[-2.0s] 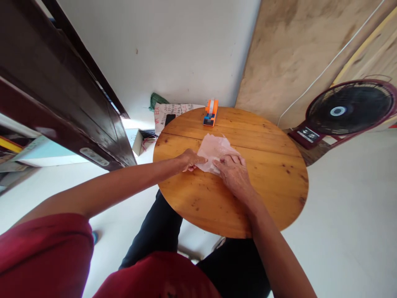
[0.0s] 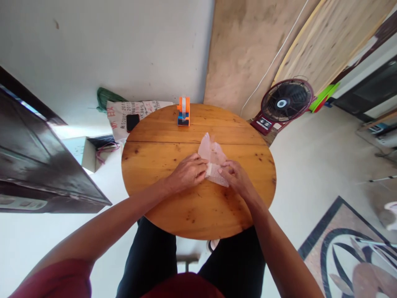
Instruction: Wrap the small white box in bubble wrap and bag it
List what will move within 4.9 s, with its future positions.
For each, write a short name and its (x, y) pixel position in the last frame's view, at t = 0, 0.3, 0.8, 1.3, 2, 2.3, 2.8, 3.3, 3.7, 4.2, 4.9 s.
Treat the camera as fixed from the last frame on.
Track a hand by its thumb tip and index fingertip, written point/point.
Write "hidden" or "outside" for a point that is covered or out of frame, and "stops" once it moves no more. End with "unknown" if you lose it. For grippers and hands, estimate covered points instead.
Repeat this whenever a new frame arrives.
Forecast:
pinkish bubble wrap around small white box: (213, 162) (213, 161) (212, 163) (211, 162) (212, 161) (210, 159) (206, 158) (205, 158) (205, 157) (208, 155) (208, 157)
right hand: (221, 170)/(222, 167) (223, 168)/(224, 169) (219, 171)/(225, 175) (217, 165)/(222, 165) (219, 166)/(220, 165) (213, 162)/(215, 160) (211, 168)/(210, 152) (215, 170)/(207, 152) (213, 153)/(214, 147) (213, 141)/(216, 146) (216, 148)/(216, 149)

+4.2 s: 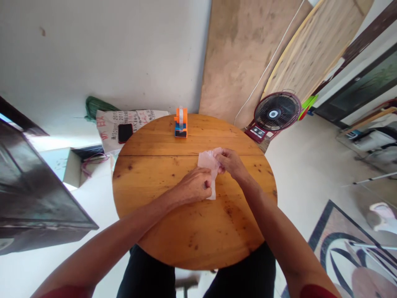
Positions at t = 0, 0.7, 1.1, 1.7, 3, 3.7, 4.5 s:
right hand: (214, 154)/(217, 159) (217, 162)/(217, 162) (208, 163)/(215, 167) (212, 160)/(212, 151) (219, 160)/(214, 161) (216, 150)/(217, 152) (212, 157)/(214, 159)

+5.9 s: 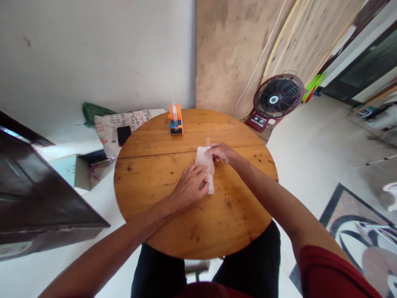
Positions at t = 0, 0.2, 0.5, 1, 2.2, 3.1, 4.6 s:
pinkish bubble wrap around small white box: (206, 166) (206, 166) (205, 166) (203, 166) (205, 172) (206, 187) (206, 178)
left hand: (205, 183)/(206, 184) (206, 183)/(206, 185) (204, 183)/(206, 184) (205, 184)/(207, 187) (204, 183)/(205, 181) (200, 186)/(206, 177) (206, 169)/(206, 175)
right hand: (204, 154)/(209, 153) (204, 154)/(207, 153) (205, 153)/(206, 151) (200, 154)/(203, 152) (205, 165)/(209, 167) (212, 191)/(207, 192) (207, 183)/(209, 173)

